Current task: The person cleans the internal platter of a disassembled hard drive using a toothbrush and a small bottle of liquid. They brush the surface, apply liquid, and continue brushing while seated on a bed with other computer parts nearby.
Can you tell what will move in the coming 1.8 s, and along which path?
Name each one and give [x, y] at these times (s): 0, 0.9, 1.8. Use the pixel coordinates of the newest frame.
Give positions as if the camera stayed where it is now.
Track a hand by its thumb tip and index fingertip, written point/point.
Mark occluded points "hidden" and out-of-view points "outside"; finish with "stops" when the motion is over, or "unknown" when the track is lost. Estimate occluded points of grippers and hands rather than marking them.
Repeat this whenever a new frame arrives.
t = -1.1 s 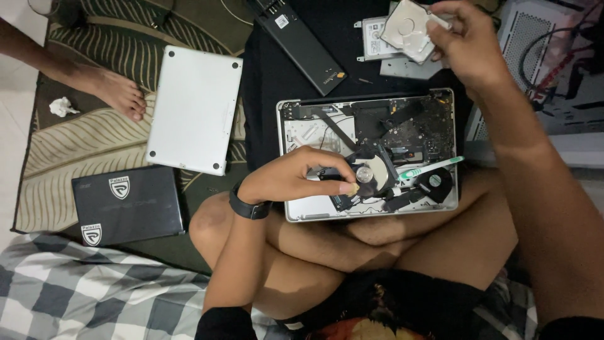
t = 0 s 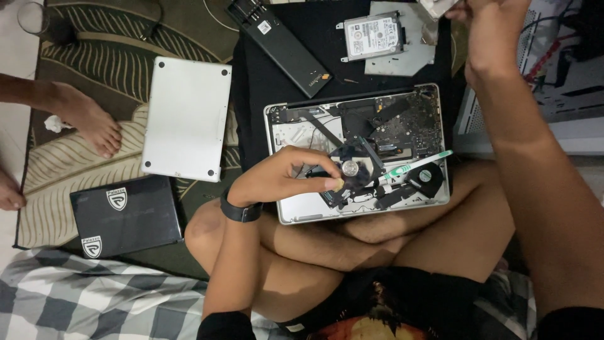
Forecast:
silver hard drive cover: [437, 7] [364, 45] [364, 45]
open hard drive with exposed platter: [348, 171] [338, 150] [352, 141]
small yellowish bottle: [337, 184] [337, 162] [399, 163]
left hand: [335, 186]/[343, 185] [334, 165]/[341, 160] [346, 165]/[349, 139]
right hand: outside [390, 58]/[382, 47] [411, 159]/[411, 147]

